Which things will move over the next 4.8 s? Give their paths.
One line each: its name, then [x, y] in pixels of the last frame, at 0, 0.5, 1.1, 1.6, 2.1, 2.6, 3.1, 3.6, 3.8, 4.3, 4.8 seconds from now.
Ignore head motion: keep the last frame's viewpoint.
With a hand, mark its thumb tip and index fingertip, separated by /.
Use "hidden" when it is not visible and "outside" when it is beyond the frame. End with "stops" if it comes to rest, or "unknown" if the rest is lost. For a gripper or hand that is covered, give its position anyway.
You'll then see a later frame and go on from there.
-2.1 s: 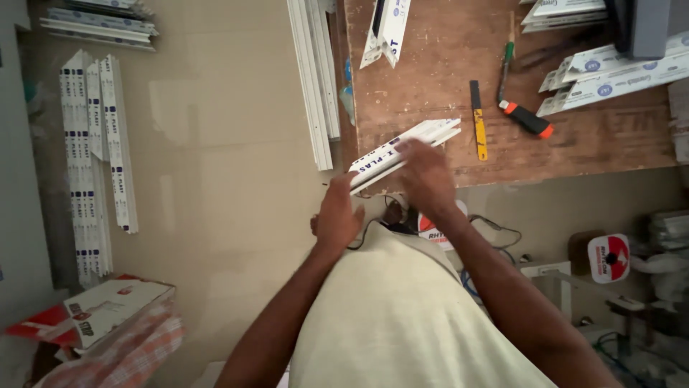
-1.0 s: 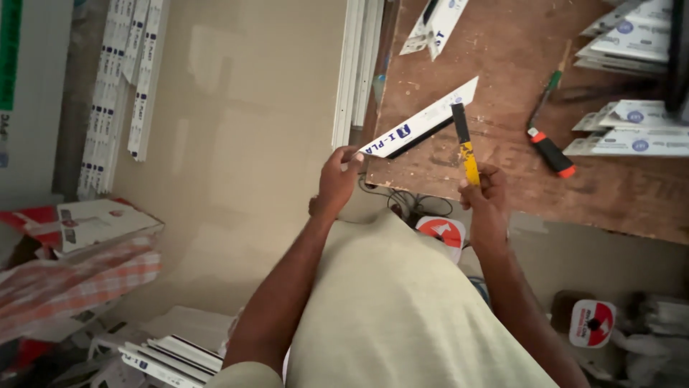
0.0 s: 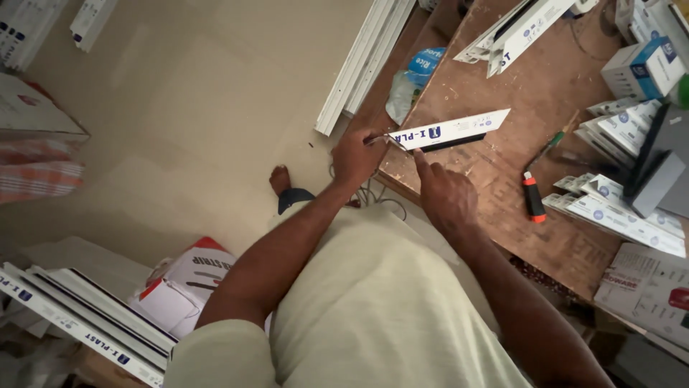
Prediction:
white mitred uPVC profile: [446, 130] [444, 130] [444, 147] [450, 161] [447, 160] [395, 102] [322, 89] [307, 76] [314, 68] [321, 69] [319, 70]
yellow-handled knife: [409, 152] [397, 147] [487, 179] [493, 185] stops
long dark weather strip: [375, 139] [371, 136] [376, 150] [388, 171] [385, 167] [388, 176] [392, 188] [394, 182] [402, 180] [411, 178] [411, 180]
left hand: [386, 139]/[379, 136] [381, 138]/[378, 132] [402, 159]/[383, 149] [397, 172]/[401, 152] [403, 173]/[400, 149] [423, 172]/[409, 135] [368, 118]/[366, 103] [360, 99]/[337, 90] [372, 100]/[333, 79] [376, 103]/[343, 85] [377, 103]/[342, 84]
right hand: [428, 179]/[418, 151] [413, 173]/[406, 147] [462, 192]/[478, 178] [421, 180]/[429, 172] [437, 174]/[454, 148] [443, 161]/[448, 127] [386, 187]/[384, 175] [418, 196]/[408, 185] [421, 194]/[416, 188] [425, 189]/[422, 181] [426, 191]/[423, 179]

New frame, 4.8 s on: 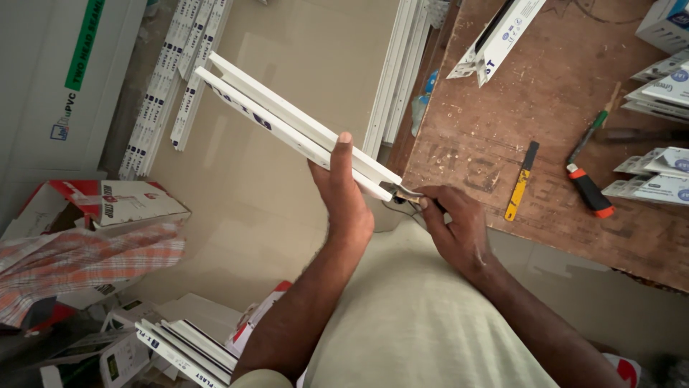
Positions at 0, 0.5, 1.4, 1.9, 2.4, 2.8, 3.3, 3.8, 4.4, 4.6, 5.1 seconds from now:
white mitred uPVC profile: [297, 125] [297, 125] [313, 125] [314, 124] [299, 110] [402, 89] [450, 156] [454, 172] [462, 164] [462, 163] [457, 147]
long dark weather strip: [407, 194] [411, 195] [412, 192] [409, 191] [413, 193] [414, 212] [405, 241] [397, 232] [396, 196] [395, 195] [409, 207]
left hand: [344, 138]/[326, 128] [346, 138]/[323, 129] [356, 140]/[334, 133] [357, 139]/[333, 133] [362, 135]/[325, 125] [396, 126]/[386, 125] [428, 155]/[433, 165] [425, 161]/[429, 179] [394, 197]/[397, 197] [393, 199]/[398, 194] [414, 188]/[400, 158]
right hand: [424, 202]/[419, 191] [415, 206]/[417, 194] [420, 197]/[418, 188] [420, 195]/[419, 188] [412, 206]/[435, 157] [426, 227]/[420, 188] [484, 166]/[479, 144] [460, 183]/[462, 159] [450, 184]/[445, 158] [453, 178]/[444, 158] [481, 175]/[492, 146]

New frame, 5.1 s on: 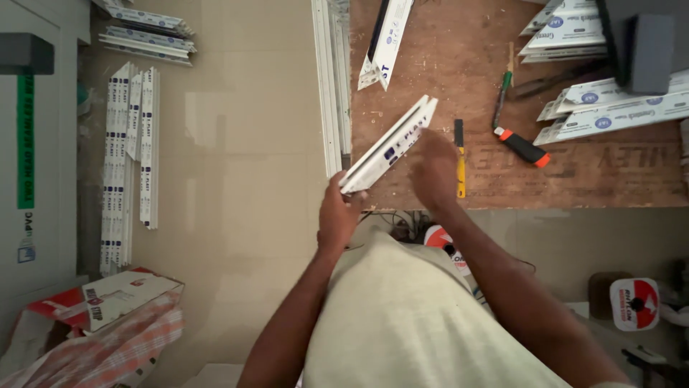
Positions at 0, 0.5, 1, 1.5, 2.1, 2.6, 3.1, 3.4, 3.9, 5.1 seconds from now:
white mitred uPVC profile: [391, 145] [383, 130] [389, 132] [377, 130] [375, 129] [389, 145] [407, 159] [407, 158] [406, 158] [436, 155]
yellow-handled knife: [460, 158] [451, 147] [432, 153] [352, 171] [338, 167] [467, 139] [473, 142] stops
long dark weather strip: [366, 214] [341, 179] [338, 178] [329, 178] [321, 177] [353, 223] [369, 227] [365, 228] [364, 239] hidden
left hand: [365, 196]/[344, 171] [354, 174]/[342, 166] [349, 173]/[340, 168] [336, 174]/[334, 174] [330, 171]/[328, 173] [360, 175]/[346, 171] [369, 195]/[357, 180] [369, 196]/[355, 177] [372, 194]/[354, 175] [428, 208]/[404, 196]
right hand: [423, 163]/[422, 135] [457, 167]/[463, 155] [437, 184]/[431, 164] [381, 179]/[357, 168] [358, 179]/[340, 165] [459, 171]/[464, 146] [381, 196]/[377, 185] [386, 185]/[390, 173] [398, 178]/[396, 170] [424, 173]/[438, 153]

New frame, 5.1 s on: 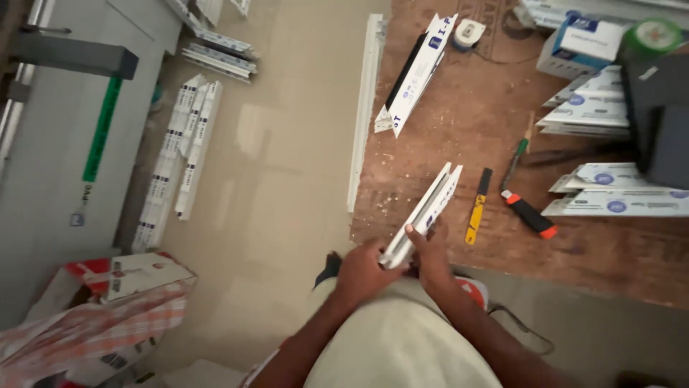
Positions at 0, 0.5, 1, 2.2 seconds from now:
white mitred uPVC profile: [423, 213] [430, 102] [429, 68] hidden
left hand: [403, 264]/[384, 248] [354, 217]/[361, 232] [361, 193]/[369, 215] [138, 157]/[130, 147]
right hand: [410, 229]/[431, 211] [415, 137]/[450, 103] [418, 105]/[459, 80] [368, 265]/[371, 265]

